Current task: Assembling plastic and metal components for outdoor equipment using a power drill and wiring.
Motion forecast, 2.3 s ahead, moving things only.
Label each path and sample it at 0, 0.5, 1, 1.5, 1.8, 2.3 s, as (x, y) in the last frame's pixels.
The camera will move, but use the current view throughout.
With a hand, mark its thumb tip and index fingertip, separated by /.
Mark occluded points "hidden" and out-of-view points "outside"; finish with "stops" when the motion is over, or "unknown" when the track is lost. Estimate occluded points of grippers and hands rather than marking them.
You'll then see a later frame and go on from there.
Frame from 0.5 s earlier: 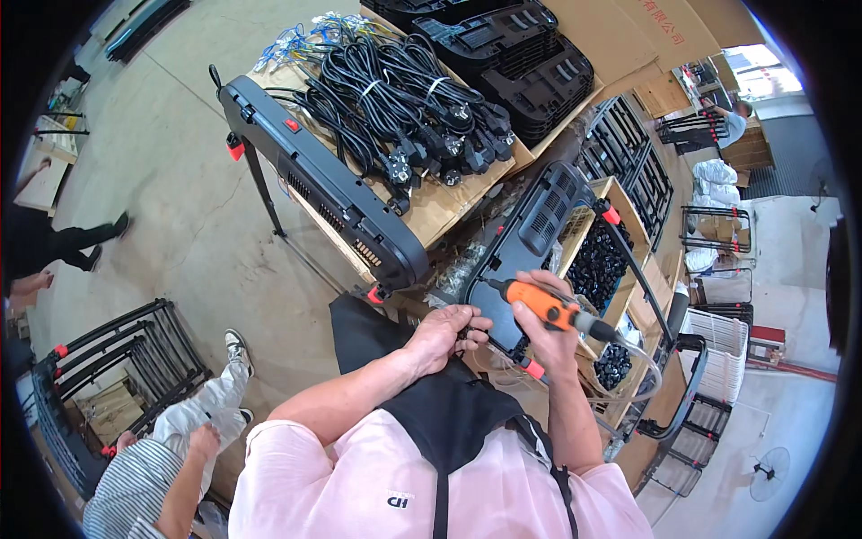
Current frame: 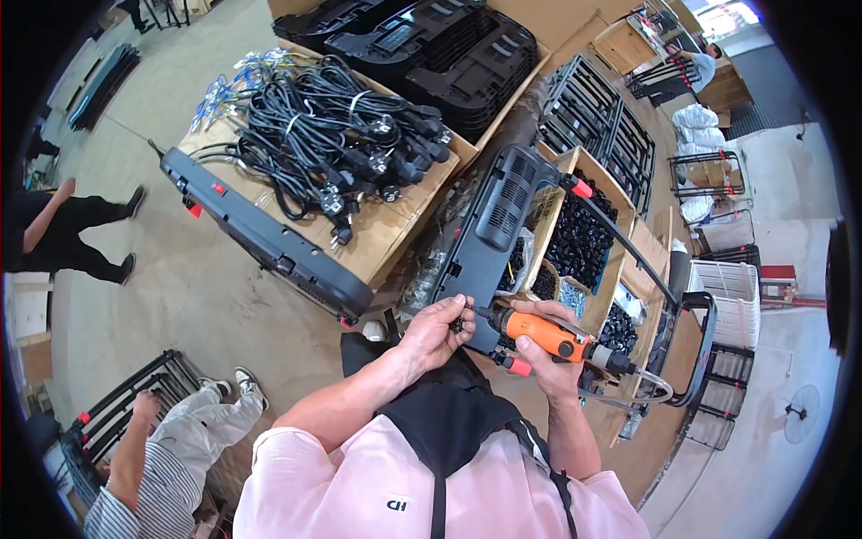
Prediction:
orange power screwdriver: (545, 336) (586, 302) (628, 234) (612, 170) (599, 167) (598, 165)
handful of small black screws: (457, 325) (493, 299) (533, 276) (530, 283) (532, 275) (539, 226)
left hand: (458, 294)/(468, 302) (493, 273)/(503, 276) (529, 255)/(544, 262) (534, 265)/(539, 266) (535, 255)/(541, 258) (537, 200)/(545, 209)
right hand: (520, 340)/(538, 306) (564, 310)/(577, 277) (610, 231)/(618, 209) (596, 169)/(601, 154) (583, 169)/(586, 156) (580, 172)/(583, 159)

